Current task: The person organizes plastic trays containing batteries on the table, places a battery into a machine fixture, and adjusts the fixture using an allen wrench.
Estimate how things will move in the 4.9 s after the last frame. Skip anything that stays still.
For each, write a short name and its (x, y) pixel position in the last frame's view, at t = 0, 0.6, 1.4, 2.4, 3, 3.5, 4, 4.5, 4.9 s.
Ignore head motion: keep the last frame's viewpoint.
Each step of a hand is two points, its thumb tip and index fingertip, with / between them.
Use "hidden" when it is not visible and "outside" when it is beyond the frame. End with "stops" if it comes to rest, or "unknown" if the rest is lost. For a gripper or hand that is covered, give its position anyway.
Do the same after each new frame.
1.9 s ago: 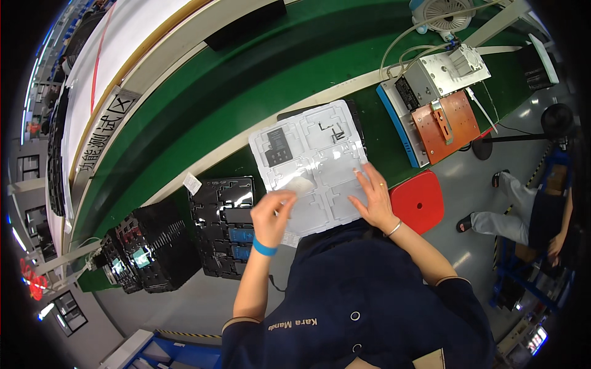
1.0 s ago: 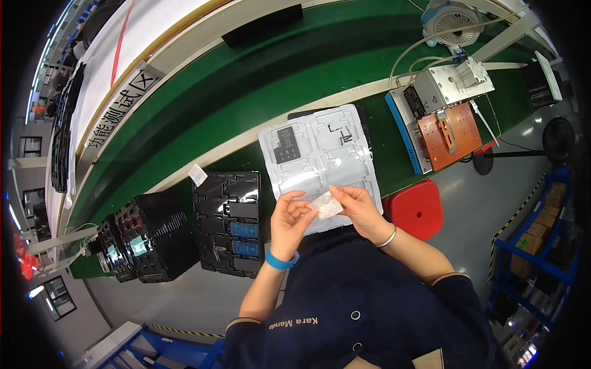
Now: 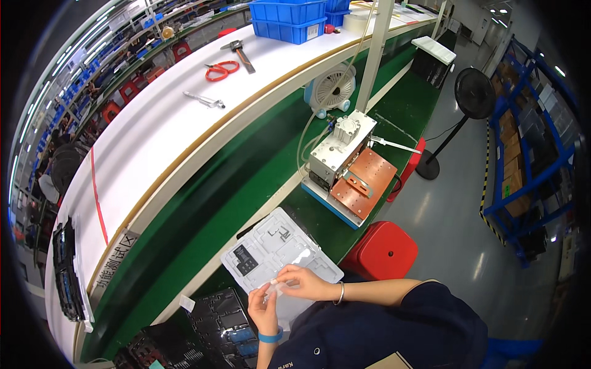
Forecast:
small white packet: (276, 288) (272, 288) hidden (289, 42) hidden hidden hidden hidden hidden
white plastic tray with one battery and small parts: (280, 259) (280, 259) (280, 259) (280, 259) (283, 266) (284, 265) (284, 265) (277, 264) (239, 264)
left hand: (274, 294)/(268, 286) (273, 297)/(265, 288) (292, 286)/(285, 287) (281, 336)/(280, 338) (304, 323)/(300, 317) (300, 319)/(302, 313) (296, 317)/(301, 315) (299, 318)/(299, 312) (244, 322)/(232, 313)
right hand: (283, 289)/(275, 284) (281, 288)/(275, 284) (332, 105)/(331, 102) (295, 53)/(289, 39) (285, 212)/(276, 202) (282, 207)/(279, 200) (280, 207)/(278, 201) (286, 196)/(283, 200) (270, 189)/(264, 190)

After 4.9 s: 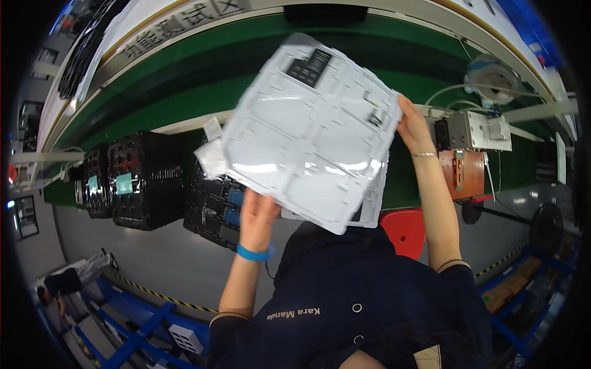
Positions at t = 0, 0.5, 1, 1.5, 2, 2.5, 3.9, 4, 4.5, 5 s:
white plastic tray with one battery and small parts: (312, 132) (252, 109) (268, 119) (281, 132) (271, 135) (258, 139) (257, 83) (269, 83) (304, 69) (286, 77)
white plastic tray with several black batteries: (368, 208) (368, 208) (368, 208) (368, 208) (354, 179) (352, 178) (381, 155) (380, 156) (382, 157) (388, 142)
black L-shaped battery: hidden (310, 202) (310, 202) (310, 202) (310, 202) (308, 206) (347, 189) (345, 188) (346, 188) (350, 172)
left hand: (269, 196)/(263, 175) (182, 172)/(185, 158) (205, 174)/(204, 160) (218, 176)/(211, 157) (223, 176)/(216, 158) (223, 175)/(218, 157) (203, 110)/(203, 98) (220, 102)/(218, 90) (259, 81)/(255, 72) (278, 113)/(283, 101)
right hand: (402, 98)/(393, 93) (330, 60)/(320, 57) (346, 96)/(339, 86) (386, 158)/(393, 152) (380, 185)/(388, 182) (387, 180)/(387, 179) (429, 176)/(428, 172) (427, 176)/(426, 172) (424, 183)/(424, 180) (435, 171)/(435, 167)

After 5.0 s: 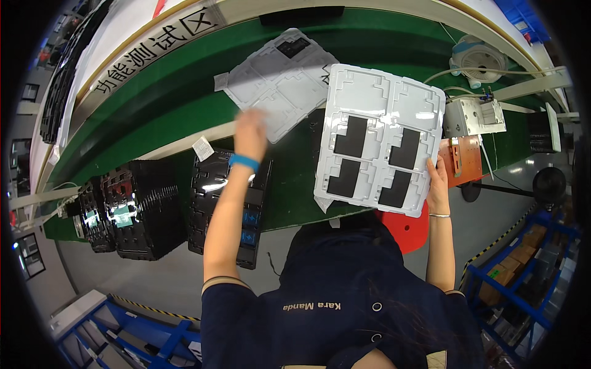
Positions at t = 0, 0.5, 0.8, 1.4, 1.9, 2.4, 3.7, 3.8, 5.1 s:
white plastic tray with several black batteries: (380, 140) (383, 115) (388, 121) (396, 127) (457, 160) (468, 169) stops
black plastic tray with one battery and a paper label: (313, 143) (342, 180) (338, 181) (325, 159) (341, 158) (337, 158) (331, 106) (300, 91) (337, 160)
black L-shaped battery: (345, 179) (342, 152) (345, 157) (351, 164) (417, 200) (430, 198) (432, 194) (432, 195) (426, 201)
left hand: (262, 124)/(265, 111) (319, 202)/(317, 205) (304, 202)/(307, 200) (290, 200)/(295, 196) (294, 199)/(290, 187) (305, 191)/(299, 184) (295, 115)/(283, 100) (260, 94)/(251, 81) (313, 171)/(307, 158)
right hand: (430, 159)/(429, 155) (446, 138)/(444, 132) (453, 148)/(449, 141) (463, 164)/(460, 152) (503, 207)/(501, 192) (503, 219)/(502, 206) (498, 218)/(496, 206) (497, 219)/(495, 207) (499, 216)/(498, 202)

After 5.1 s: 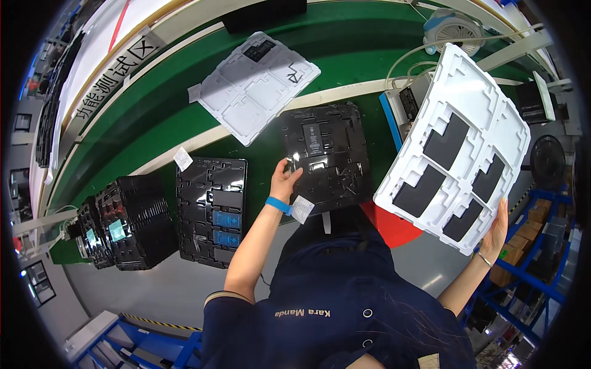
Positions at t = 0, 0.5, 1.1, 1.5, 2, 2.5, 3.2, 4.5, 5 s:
white plastic tray with several black batteries: (459, 152) (458, 148) (447, 149) (370, 152) (344, 157) (340, 139) (341, 145) stops
black plastic tray with one battery and a paper label: (325, 157) (335, 156) (339, 156) hidden hidden hidden hidden hidden hidden
black L-shaped battery: (420, 192) (418, 191) (408, 200) (338, 207) (318, 202) (302, 170) (302, 140) (291, 138) (408, 172)
left hand: (301, 170)/(295, 157) (311, 167)/(296, 169) (304, 173)/(291, 174) (267, 192)/(269, 193) (294, 197)/(287, 179) (286, 150)/(280, 139) (306, 119)/(300, 109) (289, 148)/(283, 133) (400, 176)/(397, 166)
right hand: (501, 202)/(498, 187) (502, 196)/(499, 181) (497, 191)/(494, 174) (432, 173)/(430, 162) (394, 161)/(392, 157) (385, 168)/(385, 174) (363, 201)/(358, 211) (388, 206)/(384, 208) (423, 174)/(414, 166)

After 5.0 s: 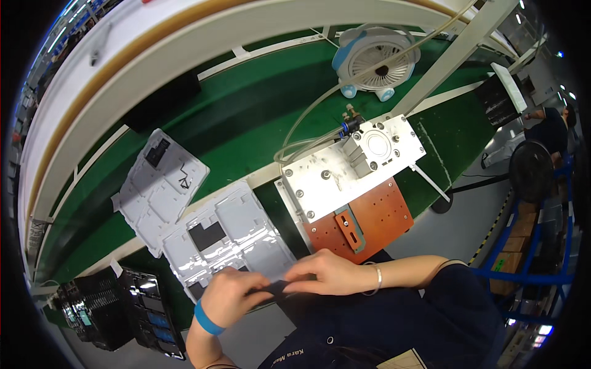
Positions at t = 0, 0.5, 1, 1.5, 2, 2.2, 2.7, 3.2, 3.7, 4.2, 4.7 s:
black L-shaped battery: (274, 290) (379, 210) (367, 217) (356, 216) (364, 214) (358, 204) (356, 210) (363, 205) stops
left hand: (267, 294)/(261, 284) (329, 273)/(323, 252) (368, 262)/(367, 234) (371, 265)/(367, 232) (369, 266)/(365, 234) (370, 265)/(365, 232) (364, 269)/(363, 238) (363, 251)/(352, 227) (343, 240)/(348, 214) (352, 245)/(353, 221) (457, 359)/(467, 340)
right hand: (294, 291)/(287, 278) (402, 201)/(401, 205) (382, 211)/(391, 206) (366, 210)/(357, 201) (382, 227)/(378, 208) (377, 216)/(373, 202) (380, 218)/(376, 206) (480, 255)/(479, 249) (492, 286)/(490, 284) (410, 163)/(412, 162) (364, 143)/(370, 136)

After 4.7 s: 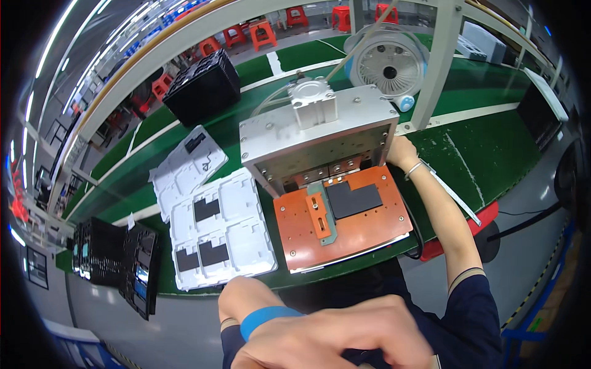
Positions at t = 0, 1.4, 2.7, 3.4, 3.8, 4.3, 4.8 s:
black allen wrench: hidden (320, 171) (305, 193) (302, 202) (306, 197) (300, 199) (310, 175)
left hand: outside (267, 308)/(309, 295) (331, 234)/(313, 195) stops
right hand: (383, 157)/(391, 150) (332, 167)/(321, 162) (315, 162)/(300, 161) (310, 190)/(320, 198) (308, 199)/(317, 173) (323, 172)/(309, 161) (301, 191)/(308, 175)

